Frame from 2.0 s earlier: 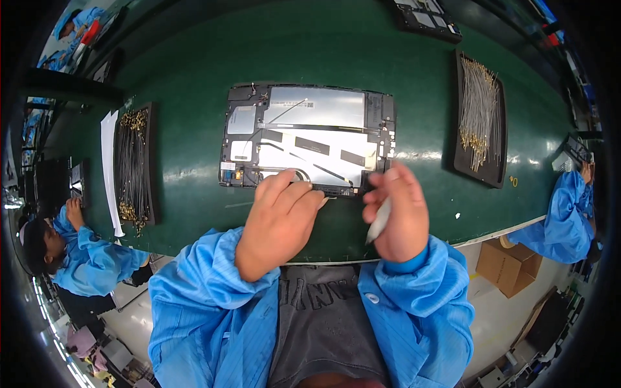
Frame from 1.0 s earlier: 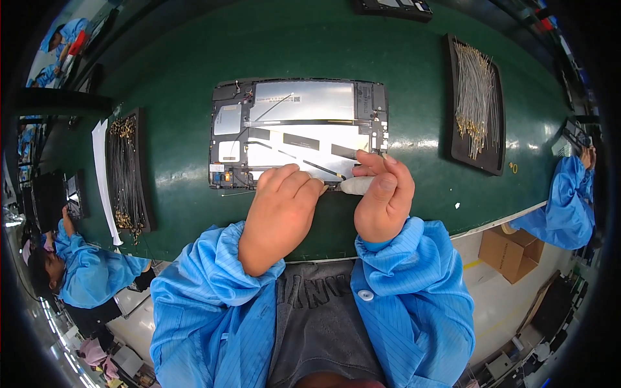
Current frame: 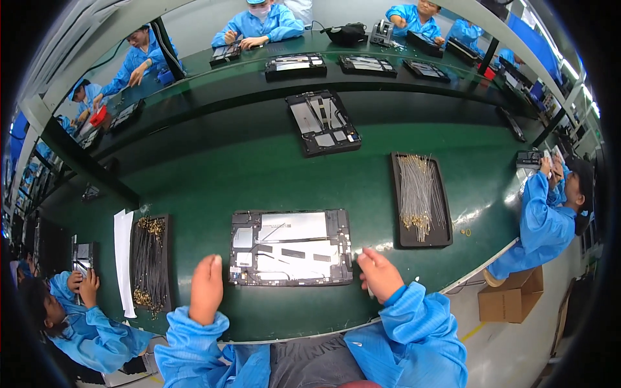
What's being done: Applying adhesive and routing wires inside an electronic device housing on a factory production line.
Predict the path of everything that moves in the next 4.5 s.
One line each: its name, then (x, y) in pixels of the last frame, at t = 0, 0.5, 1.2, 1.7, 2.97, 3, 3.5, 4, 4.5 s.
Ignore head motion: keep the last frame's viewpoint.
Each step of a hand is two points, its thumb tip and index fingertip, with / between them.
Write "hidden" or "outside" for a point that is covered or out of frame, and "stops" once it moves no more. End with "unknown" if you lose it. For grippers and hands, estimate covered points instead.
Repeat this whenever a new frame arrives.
open tablet housing: (290, 247) (264, 229) (148, 181) stops
open tablet housing: (323, 122) (323, 122) (294, 123) (278, 116) (278, 260) stops
white pen-shaped applicator tool: (370, 288) (335, 274) (319, 173) (302, 166) hidden hidden hidden (314, 308) (319, 314)
thin black wire: hidden hidden hidden hidden hidden hidden (192, 265) (260, 295) (279, 311)
left hand: (219, 262)/(217, 258) (201, 252)/(199, 247) (211, 255)/(213, 258) (213, 257)/(214, 257) (149, 253)/(149, 256) (149, 253)/(148, 256) (188, 265)/(185, 264) (245, 307)/(241, 302) (260, 314)/(256, 302)
right hand: (362, 254)/(361, 249) (311, 238)/(315, 258) (325, 143)/(325, 151) (306, 135)/(301, 147) (258, 328)/(256, 328) (259, 327)/(257, 326) (259, 311)/(259, 314) (288, 288)/(284, 285) (294, 311)/(295, 316)

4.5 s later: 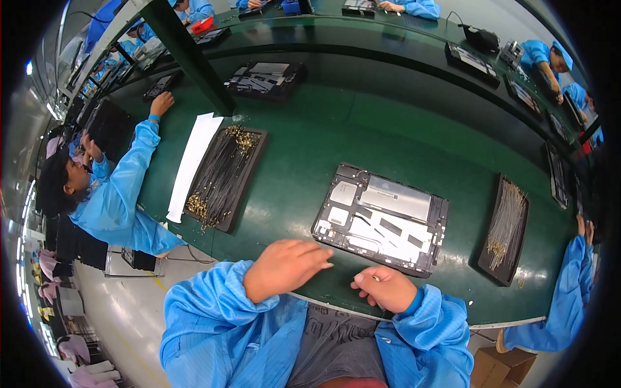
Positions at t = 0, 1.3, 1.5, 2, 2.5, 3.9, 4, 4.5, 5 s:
white pen-shaped applicator tool: (378, 291) (371, 244) (368, 243) (361, 241) (374, 232) hidden hidden hidden hidden
thin black wire: (344, 272) (287, 232) (287, 231) (305, 233) (332, 251) (336, 241) (335, 241) hidden hidden
left hand: (325, 267)/(329, 254) (341, 253)/(348, 244) (338, 254)/(343, 245) (303, 228)/(308, 238) (333, 268)/(336, 267) (332, 248)/(333, 257) (331, 247)/(333, 256) (325, 241)/(338, 252) (329, 242)/(342, 252)
right hand: (358, 278)/(353, 282) (384, 236)/(384, 228) (349, 238)/(353, 236) (371, 220)/(369, 215) (394, 208)/(385, 202) (333, 218)/(337, 208) (333, 217)/(337, 209) (480, 214)/(475, 217) (497, 250)/(501, 251)

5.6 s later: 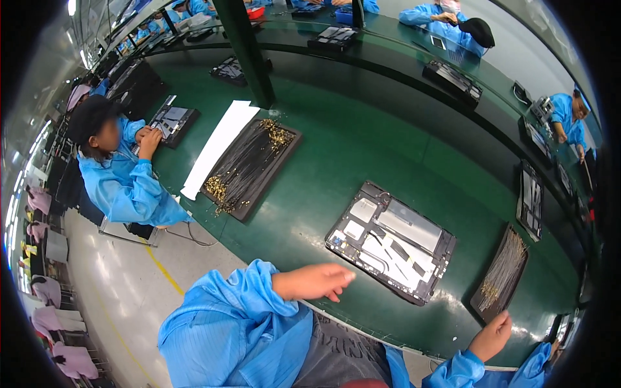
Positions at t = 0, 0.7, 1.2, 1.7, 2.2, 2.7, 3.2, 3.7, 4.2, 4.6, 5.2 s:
open tablet housing: (391, 242) (391, 242) (391, 242) (391, 242) (391, 242) (391, 242) (402, 246) (383, 121) stops
open tablet housing: (531, 200) (531, 200) (531, 200) (531, 200) (531, 200) (531, 200) (531, 200) (531, 200) (502, 167) (478, 185) (402, 271)
white pen-shaped applicator tool: hidden (414, 319) (422, 297) (421, 294) (415, 291) (418, 289) (421, 322) (441, 210) (486, 213) (452, 234) (336, 320)
thin gray wire: (506, 306) (361, 245) (354, 241) (356, 242) (355, 242) hidden hidden hidden hidden hidden hidden
left hand: (349, 277)/(354, 278) (389, 290)/(396, 285) (383, 286)/(393, 281) (386, 287)/(392, 282) (385, 288)/(392, 282) (360, 235)/(365, 222) (333, 223)/(330, 209) (335, 197)/(333, 191) (340, 203)/(337, 199) (355, 195)/(360, 205) (386, 229)/(386, 234)
right hand: (502, 313)/(502, 315) (429, 289)/(417, 289) (440, 297)/(441, 285) (440, 296)/(442, 284) (423, 287)/(420, 285) (440, 271)/(435, 267) (430, 287)/(416, 293) (464, 177)/(460, 184) (510, 200)/(496, 202) (474, 206)/(461, 212) (320, 327)/(319, 310)

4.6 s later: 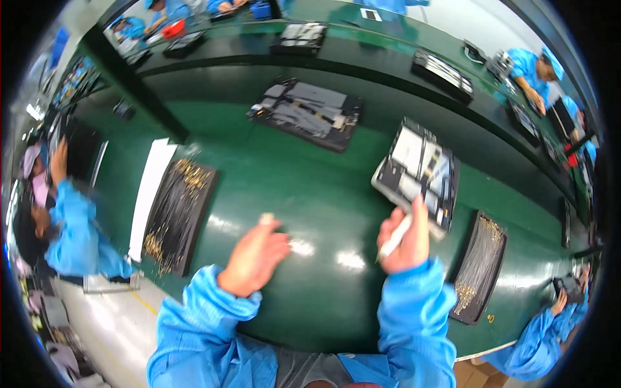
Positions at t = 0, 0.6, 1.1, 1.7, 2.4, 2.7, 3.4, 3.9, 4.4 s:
open tablet housing: (417, 177) (332, 297) (361, 268) stops
white pen-shaped applicator tool: (395, 238) (285, 344) (281, 329) (322, 323) hidden hidden (341, 356) (363, 307) (357, 305)
thin black wire: hidden hidden hidden (185, 195) (297, 324) (295, 326) (248, 317) (261, 287) (262, 284)
left hand: (265, 224)/(279, 228) (299, 259)/(309, 257) (187, 202)/(182, 200) (185, 203)/(185, 208) (268, 314)/(273, 311) (268, 315)/(275, 311) (310, 335)/(316, 329) (320, 301)/(326, 295) (319, 302)/(326, 295)
right hand: (418, 200)/(403, 209) (270, 353)/(269, 336) (274, 328)/(273, 320) (300, 300)/(295, 299) (321, 330)/(319, 326) (319, 335)/(316, 334) (323, 334)/(321, 339) (388, 292)/(389, 272) unknown

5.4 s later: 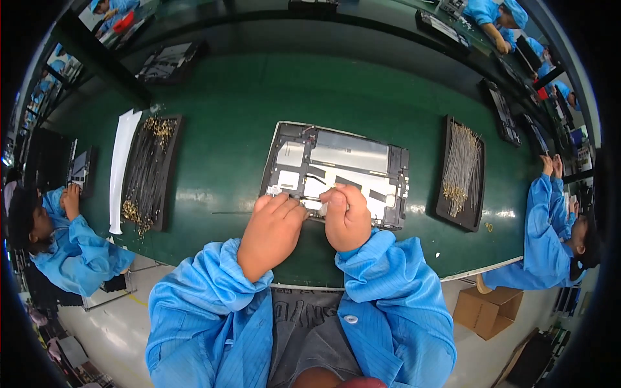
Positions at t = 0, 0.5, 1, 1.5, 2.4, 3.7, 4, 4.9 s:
white pen-shaped applicator tool: (323, 209) (321, 210) (334, 206) (330, 208) (329, 203) hidden hidden (370, 278)
thin black wire: (236, 212) (236, 213) (237, 210) (247, 210) (261, 209) hidden hidden hidden
thin gray wire: hidden hidden hidden hidden hidden hidden (467, 203) (280, 228)
right hand: (330, 197)/(332, 188) (332, 198)/(333, 187) (350, 194)/(351, 181) (343, 199)/(346, 184) (343, 183)/(341, 171) (462, 178)/(467, 176) (470, 206)/(470, 210) (348, 257)/(346, 266)

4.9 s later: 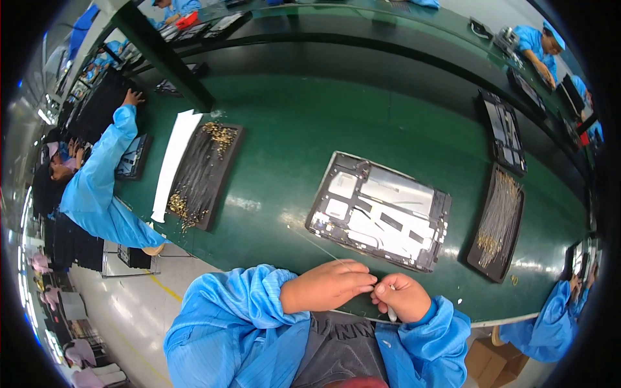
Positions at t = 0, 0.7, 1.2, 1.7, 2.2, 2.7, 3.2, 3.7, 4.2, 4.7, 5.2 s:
open tablet housing: (379, 210) (379, 210) (379, 210) (379, 210) (379, 210) (360, 170) (331, 74) stops
open tablet housing: (504, 131) (504, 131) (504, 131) (504, 131) (504, 131) (504, 131) (504, 131) (463, 96) (409, 170) (392, 268) (405, 264)
white pen-shaped applicator tool: (392, 308) (423, 261) (418, 260) (425, 277) (430, 292) (410, 246) (449, 165) (463, 149) (374, 263) (316, 327) (331, 313)
thin gray wire: (320, 248) (336, 226) (342, 234) (354, 236) hidden hidden hidden hidden hidden hidden hidden
left hand: (365, 290)/(372, 280) (383, 260)/(390, 252) (384, 258)/(390, 252) (376, 258)/(386, 250) (294, 201)/(287, 185) (282, 178)/(263, 158) (295, 193)/(284, 176) (312, 198)/(301, 184) (360, 213)/(371, 209) (355, 216)/(355, 217) (226, 177)/(221, 180)
right hand: (377, 285)/(373, 293) (448, 254)/(449, 241) (437, 256)/(442, 247) (400, 246)/(405, 242) (449, 258)/(443, 253) (412, 194)/(395, 210) (466, 137)/(457, 146) (477, 127)/(466, 135) (394, 215)/(371, 229) (303, 334)/(301, 319) (314, 317)/(309, 300)

